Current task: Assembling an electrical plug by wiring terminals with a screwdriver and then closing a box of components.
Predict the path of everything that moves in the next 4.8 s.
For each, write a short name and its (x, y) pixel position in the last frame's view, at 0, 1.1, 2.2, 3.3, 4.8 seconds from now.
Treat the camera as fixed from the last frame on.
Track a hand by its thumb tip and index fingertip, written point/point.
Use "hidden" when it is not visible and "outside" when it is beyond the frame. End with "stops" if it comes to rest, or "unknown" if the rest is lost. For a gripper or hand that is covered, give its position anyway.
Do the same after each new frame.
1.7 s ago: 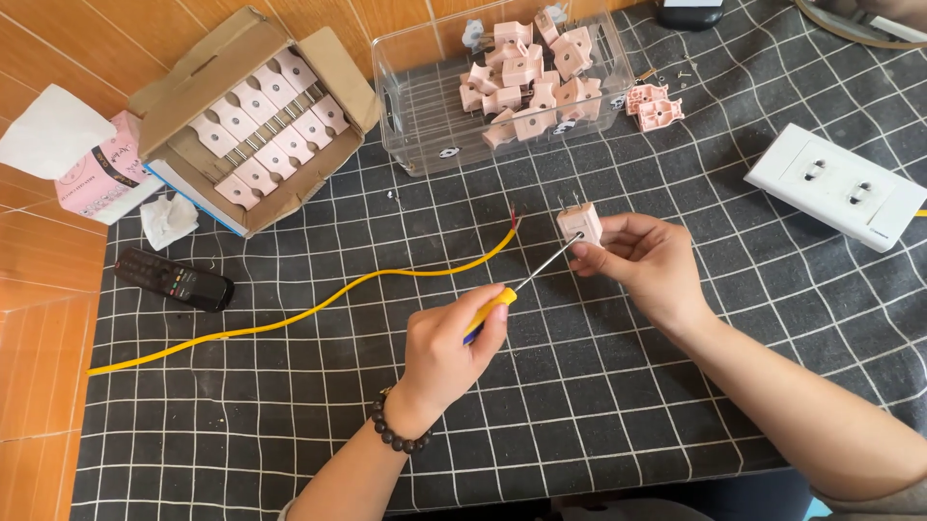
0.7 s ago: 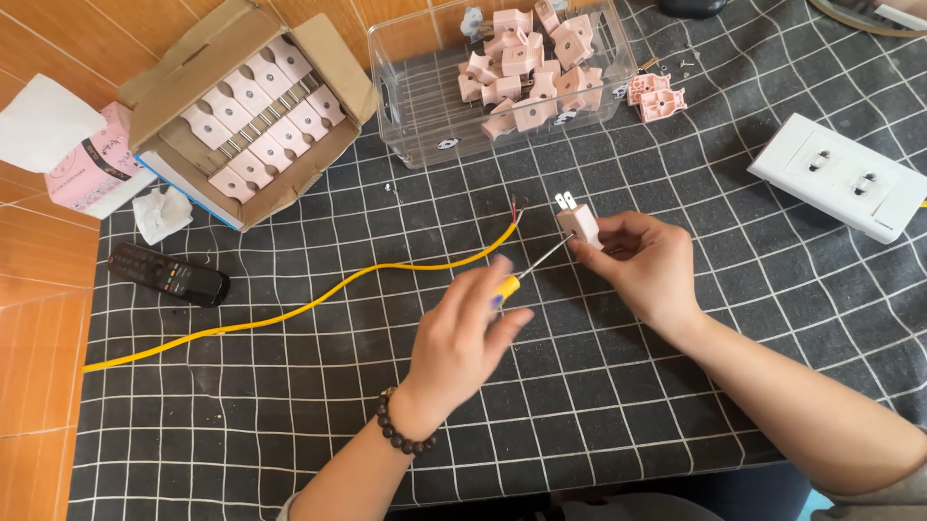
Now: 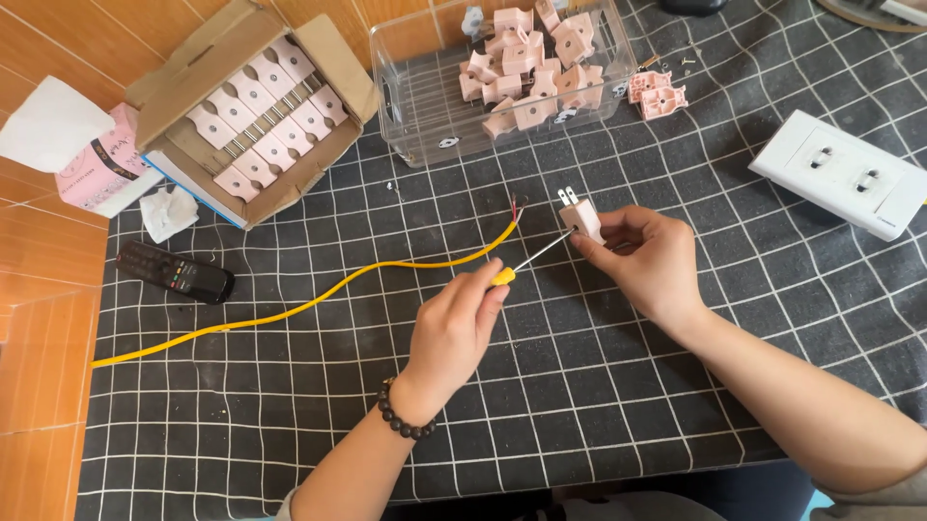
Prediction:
pink two-pin plug: (581, 219) (578, 225) (588, 220) (586, 205) (577, 242)
yellow and blue screwdriver: (514, 271) (520, 276) (522, 269) (527, 284) (530, 278)
left hand: (511, 292)/(505, 258) (521, 294)/(523, 272) (506, 288)/(523, 263) (513, 301)/(542, 301) (510, 299)/(531, 273)
right hand: (570, 240)/(590, 223) (576, 246)/(591, 225) (586, 243)/(603, 228) (576, 231)/(579, 211) (580, 257)/(588, 242)

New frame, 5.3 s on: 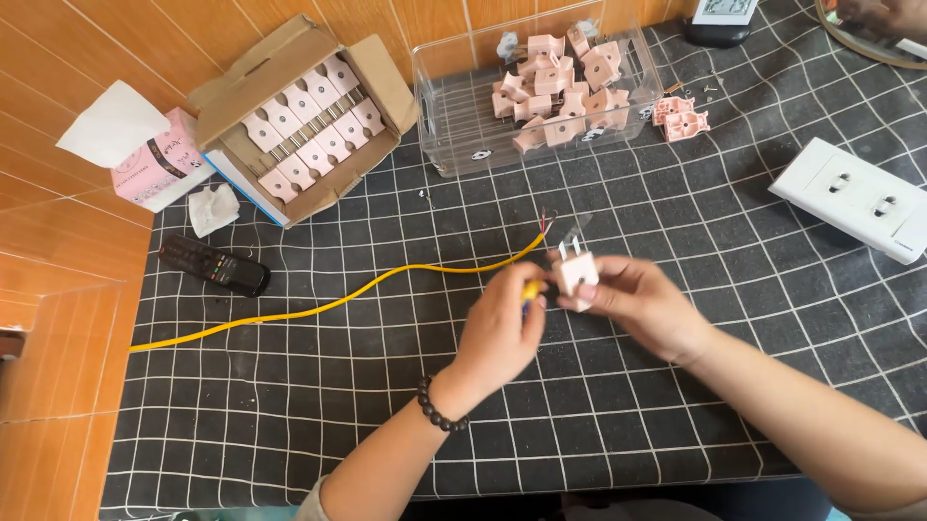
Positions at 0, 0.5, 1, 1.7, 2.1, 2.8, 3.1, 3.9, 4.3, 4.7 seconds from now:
pink two-pin plug: (577, 274) (558, 284) (309, 146) hidden hidden (245, 135) stops
yellow and blue screwdriver: (539, 284) (570, 309) (676, 197) (674, 192) (668, 189) (740, 202) stops
blue cardboard box of plugs: (304, 126) (304, 126) (304, 126) (304, 126) (304, 126) (304, 126) (298, 127) (326, 236) (523, 339) (550, 246)
left hand: (540, 299)/(543, 275) (563, 306)/(554, 279) (300, 169)/(290, 151) (232, 178)/(241, 171) (247, 164)/(252, 168) (263, 164)/(269, 152) (233, 162)/(157, 134) (160, 281)/(176, 264) (379, 335)/(400, 347) (429, 245)/(440, 271)
right hand: (573, 282)/(563, 271) (567, 302)/(556, 274) (700, 235)/(656, 221) (707, 225)/(662, 216) (704, 221)/(663, 214) (694, 237)/(668, 210) (718, 242)/(684, 235) (688, 222)/(681, 206) (678, 221)/(676, 208) (677, 224)/(674, 221)

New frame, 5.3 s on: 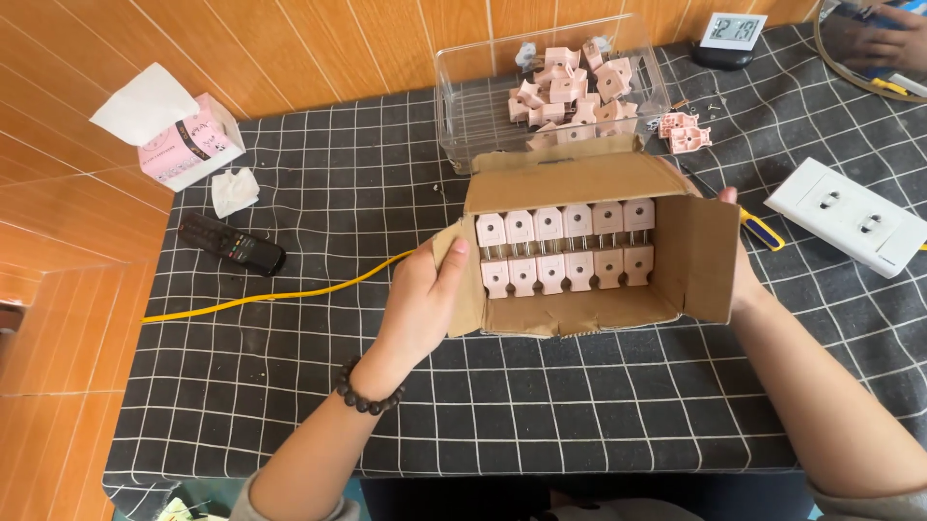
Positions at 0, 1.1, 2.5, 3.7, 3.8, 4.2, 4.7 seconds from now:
blue cardboard box of plugs: (568, 249) (575, 251) (586, 275) stops
left hand: (458, 239)/(463, 240) (481, 250)/(452, 187) (492, 287)/(468, 214) (579, 350)/(576, 355) (580, 350)/(577, 351) (589, 364)/(583, 348) (580, 347)/(580, 345)
right hand: (654, 245)/(664, 201) (646, 242)/(657, 178) (730, 237)/(691, 194) (602, 361)/(610, 341) (599, 357)/(607, 341) (602, 357)/(616, 340) (603, 358)/(614, 342)

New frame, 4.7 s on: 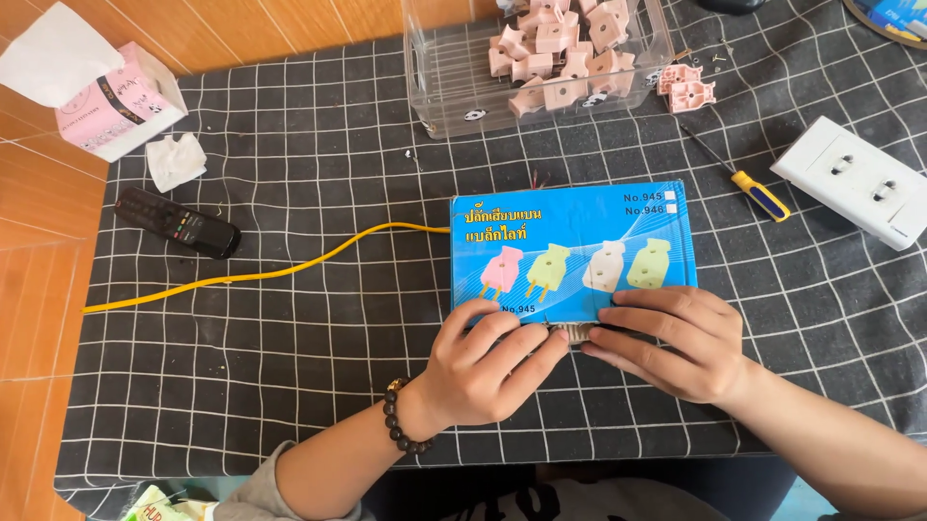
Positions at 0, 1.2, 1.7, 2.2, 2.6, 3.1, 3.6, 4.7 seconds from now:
blue cardboard box of plugs: (572, 259) (573, 256) (571, 257) (571, 257) (572, 255) (573, 251) (571, 249) (558, 275)
left hand: (558, 339)/(558, 337) (564, 352)/(574, 348) (563, 352)/(580, 354) (564, 335)/(573, 335) (562, 326)/(562, 329) (567, 330)/(572, 317) (535, 306)/(541, 284) (526, 339)/(530, 320)
right hand: (583, 348)/(596, 331) (604, 353)/(603, 350) (601, 355)/(602, 350) (591, 333)/(599, 328) (586, 324)/(591, 307) (588, 314)/(592, 298) (588, 312)/(589, 270) (590, 350)/(585, 326)

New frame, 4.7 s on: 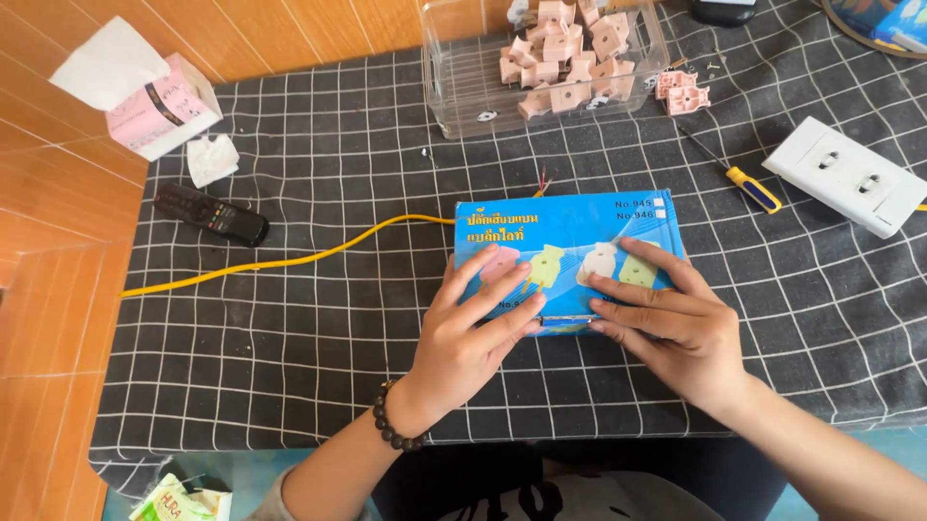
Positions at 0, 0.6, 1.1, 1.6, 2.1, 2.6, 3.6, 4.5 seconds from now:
blue cardboard box of plugs: (566, 260) (552, 254) (554, 258) (558, 267) (571, 273) (577, 284) (584, 265) (571, 240)
left hand: (536, 319)/(541, 298) (560, 330)/(559, 261) (570, 320)/(562, 280) (482, 362)/(483, 251) (495, 373)/(493, 275) (518, 395)/(511, 298) (449, 309)/(472, 238) (490, 329)/(468, 219)
right hand: (596, 328)/(592, 305) (564, 332)/(566, 256) (576, 321)/(565, 292) (618, 355)/(625, 216) (659, 324)/(624, 209) (680, 320)/(642, 204) (675, 283)/(679, 205) (663, 296)/(664, 203)

